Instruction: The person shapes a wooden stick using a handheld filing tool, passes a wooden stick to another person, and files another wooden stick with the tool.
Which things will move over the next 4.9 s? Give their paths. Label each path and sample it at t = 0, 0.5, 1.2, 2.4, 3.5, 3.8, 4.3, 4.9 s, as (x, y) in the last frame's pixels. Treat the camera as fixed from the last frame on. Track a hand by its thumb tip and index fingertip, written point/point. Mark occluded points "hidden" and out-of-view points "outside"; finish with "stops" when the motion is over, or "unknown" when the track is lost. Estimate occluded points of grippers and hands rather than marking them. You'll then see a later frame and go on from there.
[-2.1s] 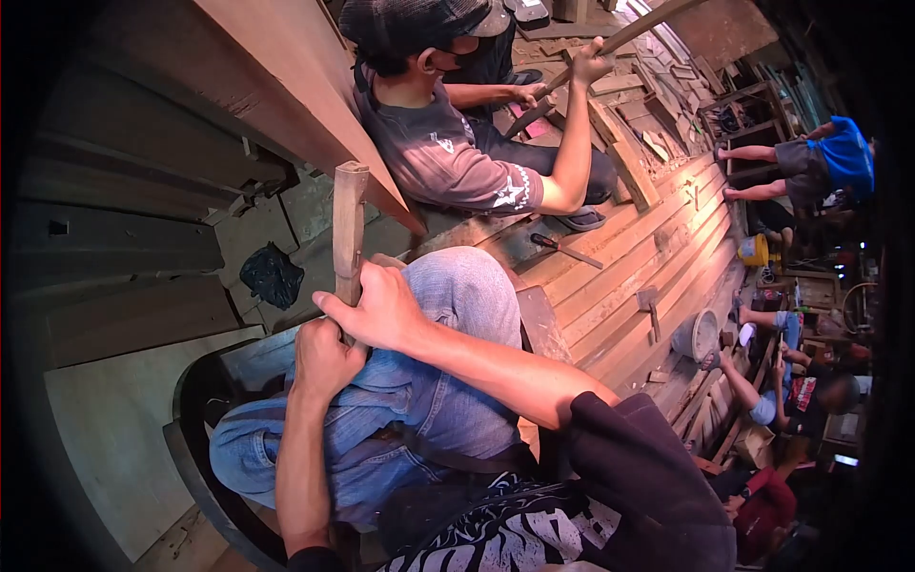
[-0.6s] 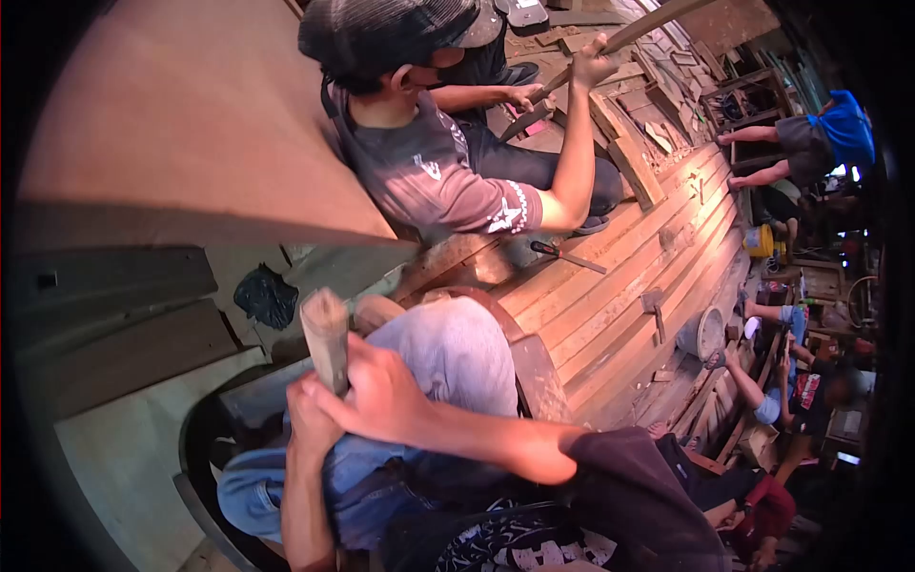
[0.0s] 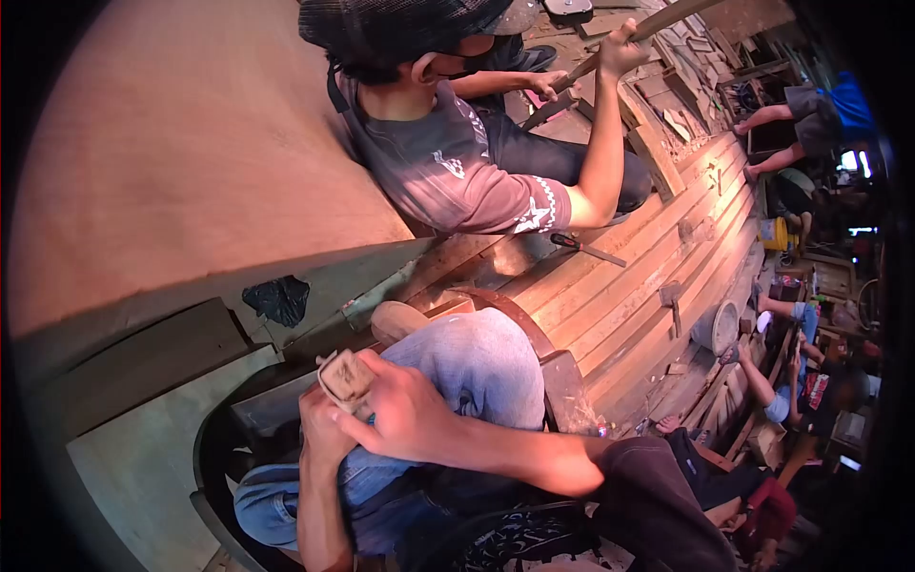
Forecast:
wooden sanding file: (345, 389) (339, 361) (330, 374) (336, 376) (337, 376) (337, 377) (336, 376) (337, 389)
right hand: (345, 417)/(352, 381) (331, 418)/(352, 379) (324, 435)/(371, 407) (327, 440)/(377, 414) (327, 441)/(376, 413) stops

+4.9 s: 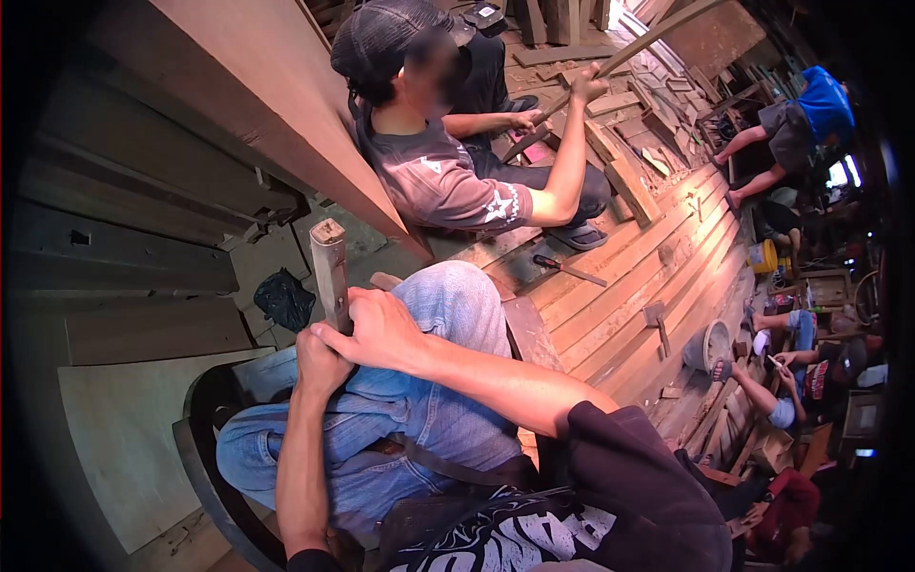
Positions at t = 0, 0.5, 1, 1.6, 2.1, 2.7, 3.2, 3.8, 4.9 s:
wooden sanding file: (333, 292) (334, 291) (333, 290) (392, 324) (392, 320) (391, 321) (364, 327) outside (520, 435)
long thin wooden stick: (612, 63) (612, 63) (612, 63) (612, 63) (651, 41) (698, 72) (837, 184) (829, 403) (531, 469)
right hand: (317, 331)/(358, 321) (318, 330)/(354, 319) (317, 329)/(357, 319) (567, 106)/(582, 101) (629, 40)/(653, 59) (721, 42)/(704, 53) unknown

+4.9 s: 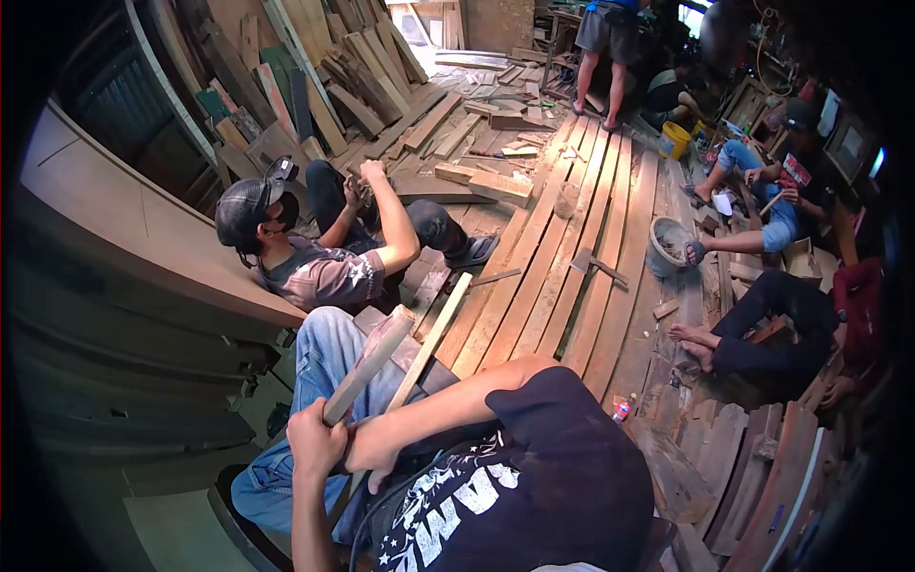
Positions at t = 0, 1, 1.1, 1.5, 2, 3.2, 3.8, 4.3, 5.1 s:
wooden sanding file: (359, 376) (483, 269) (490, 281) (473, 307) (445, 325) (467, 352) (448, 332) (473, 350) (454, 337)
long thin wooden stick: (396, 405) (361, 431) (367, 426) (357, 438) (345, 457) stops
left hand: (346, 409)/(330, 417) (437, 373)/(402, 347) (436, 361)/(408, 342) (408, 379)/(394, 371) (406, 376)/(387, 370) (405, 388)/(401, 351) stops
right hand: (381, 491)/(360, 467) (466, 288)/(463, 294) (479, 296)/(485, 300) (484, 322)/(493, 320) (459, 341)/(461, 323) (473, 372)/(484, 364) (458, 359)/(471, 349) (471, 371)/(482, 360) (457, 360)/(470, 349)

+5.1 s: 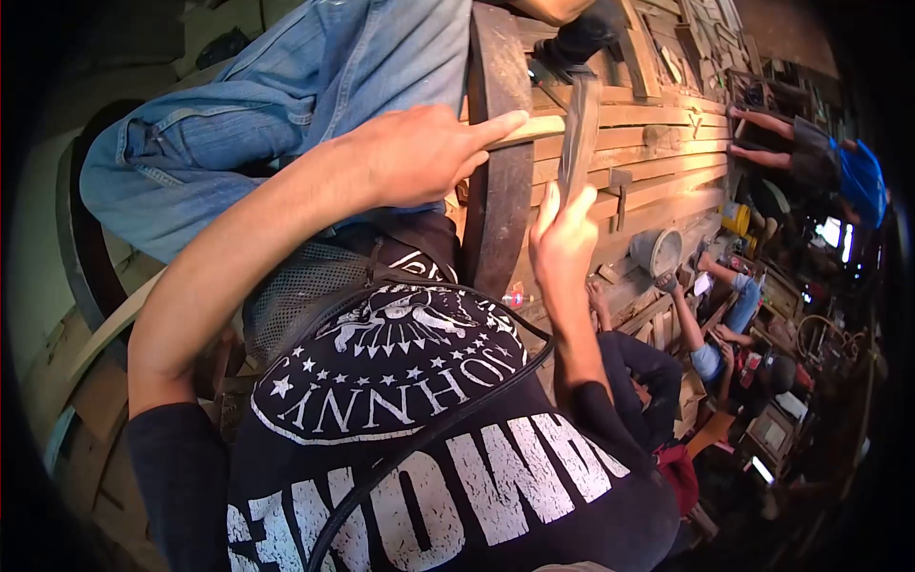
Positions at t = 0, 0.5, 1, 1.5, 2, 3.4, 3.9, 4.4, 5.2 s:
wooden sanding file: (575, 160) (575, 193) (579, 188) (580, 161) (579, 127) (578, 125) (570, 178) (575, 128) (581, 132)
long thin wooden stick: (293, 203) (319, 182) (323, 165) (305, 187) (302, 176) (287, 193) stops
left hand: (479, 159)/(519, 117) (485, 159)/(521, 116) (505, 146)/(468, 134) (504, 146)/(469, 135) (512, 146)/(473, 137) (509, 141)/(468, 136) stops
right hand: (550, 183)/(571, 190) (561, 227)/(581, 237) (563, 225)/(583, 235) (560, 193)/(586, 202) (561, 176)/(586, 186) (559, 171)/(583, 179) (545, 195)/(570, 204) (550, 165)/(576, 174) (564, 181)/(591, 187)

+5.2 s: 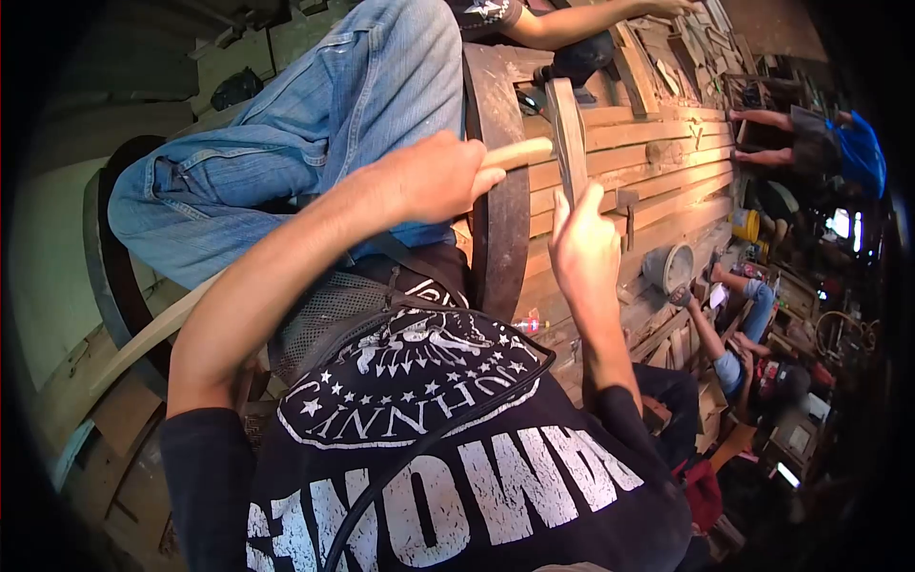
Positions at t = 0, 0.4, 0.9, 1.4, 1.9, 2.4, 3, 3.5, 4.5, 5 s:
wooden sanding file: (572, 160) (573, 173) (569, 180) (561, 165) (568, 177) (569, 153) (565, 167) (566, 153) (569, 161) (564, 185)
long thin wooden stick: (303, 229) (311, 223) (310, 224) (308, 222) (313, 223) (311, 215) (336, 218) (341, 214) (344, 209) (306, 220)
left hand: (502, 174)/(466, 174) (499, 176)/(463, 176) (502, 174)/(466, 177) (502, 173)/(466, 173) (502, 175)/(466, 174) (502, 171)/(466, 175) (507, 167)/(465, 185) (508, 161)/(463, 180) (498, 158)/(455, 177) (498, 150)/(453, 144)

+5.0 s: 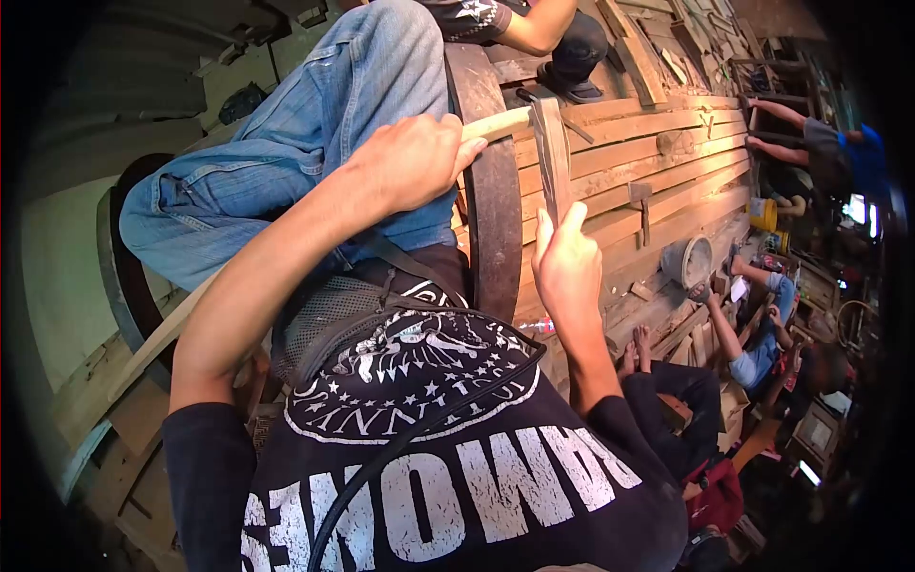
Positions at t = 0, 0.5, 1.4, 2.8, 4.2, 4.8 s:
wooden sanding file: (556, 177) (555, 132) (552, 172) (566, 194) (569, 191) (565, 155)
long thin wooden stick: (297, 226) (305, 206) (310, 204) (313, 234) stops
left hand: (480, 146)/(437, 144) (484, 142)/(444, 147) (481, 135)/(439, 153) (481, 168)/(448, 179) (480, 177)/(447, 185) (482, 175)/(450, 178)
right hand: (542, 206)/(567, 211) (539, 179)/(566, 180) (538, 199)/(563, 201) (556, 229)/(583, 231) (556, 224)/(585, 223) (559, 201)/(585, 203)

